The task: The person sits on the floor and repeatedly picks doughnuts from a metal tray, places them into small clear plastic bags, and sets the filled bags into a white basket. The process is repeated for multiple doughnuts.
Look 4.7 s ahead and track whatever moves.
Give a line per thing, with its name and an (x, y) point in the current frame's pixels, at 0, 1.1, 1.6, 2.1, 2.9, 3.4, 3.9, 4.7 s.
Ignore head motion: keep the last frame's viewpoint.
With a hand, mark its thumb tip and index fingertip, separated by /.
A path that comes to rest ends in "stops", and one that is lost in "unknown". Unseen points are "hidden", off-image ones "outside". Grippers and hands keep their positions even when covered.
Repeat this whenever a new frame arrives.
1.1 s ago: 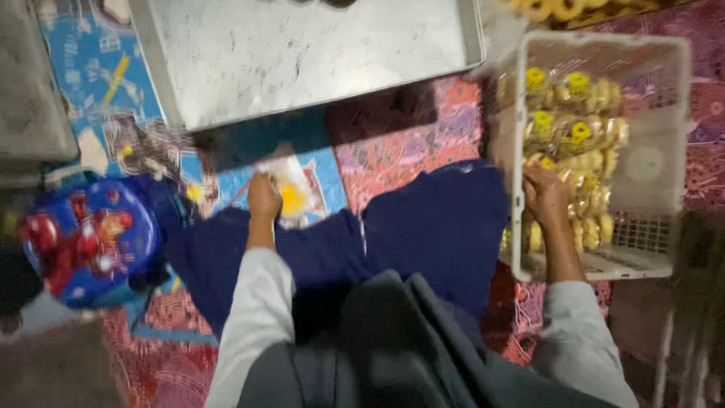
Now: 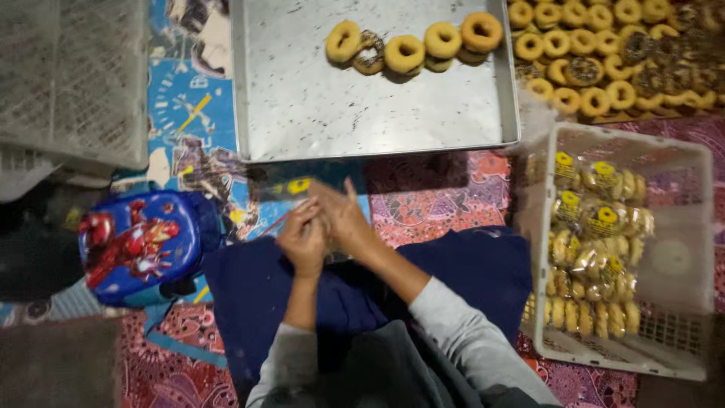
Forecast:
doughnut with chocolate topping: (343, 42) (253, 192) (242, 212) (241, 338) (264, 311) (250, 304) (362, 226) (370, 230)
clear plastic bag with yellow label: (308, 202) (240, 195) (255, 195) (271, 314) (282, 295) (263, 294) (363, 225) (376, 232)
left hand: (313, 211)/(310, 204) (202, 200)/(212, 175) (309, 256)/(247, 229) (223, 313)/(235, 301) (235, 333)/(223, 324) (231, 324)/(241, 320) (317, 241)/(314, 233) (305, 220)/(294, 208)
right hand: (319, 222)/(312, 193) (273, 220)/(277, 177) (275, 227)/(272, 192) (242, 319)/(241, 321) (286, 309)/(278, 291) (265, 291)/(266, 292) (361, 217)/(362, 209) (341, 220)/(337, 206)

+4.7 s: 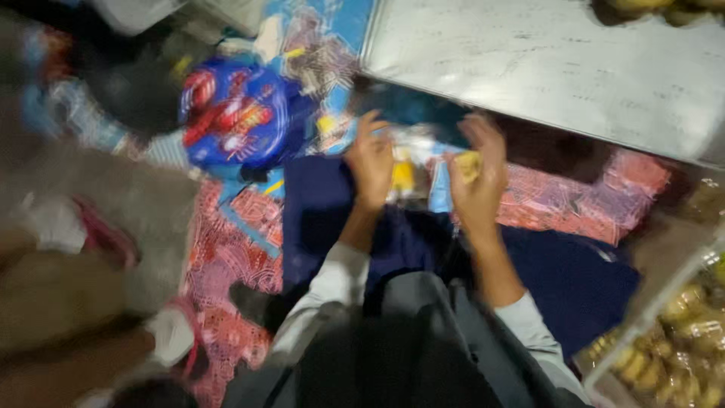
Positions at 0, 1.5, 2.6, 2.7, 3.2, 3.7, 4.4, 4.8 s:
doughnut with chocolate topping: (467, 167) hidden (474, 157) (474, 157) (474, 157) (474, 157) (474, 157) (576, 277)
doughnut with chocolate sprinkles: hidden (367, 104) (329, 211) (318, 225) (335, 218) (377, 201) (492, 188) (612, 285)
clear plastic bag with yellow label: (467, 167) hidden (474, 157) (474, 157) (474, 157) (474, 157) (474, 157) (576, 277)
clear plastic bag with yellow label: (403, 170) (343, 90) (327, 204) (315, 218) (331, 211) (377, 204) (495, 189) (623, 289)
clear plastic bag with yellow label: hidden hidden (401, 158) (401, 158) (401, 158) (401, 158) (401, 158) (392, 136)
left hand: (390, 129)/(381, 112) (315, 101)/(337, 56) (303, 212)/(309, 202) (297, 216)/(299, 202) (286, 207)/(305, 204) (363, 215)/(362, 224) (477, 199)/(487, 173) (429, 162)/(429, 133)
right hand: (440, 148)/(442, 128) (361, 133)/(371, 87) (362, 163)/(361, 155) (365, 198)/(359, 175) (337, 190)/(334, 193) (390, 202)/(397, 186) (524, 147)/(488, 163) (647, 285)/(608, 250)

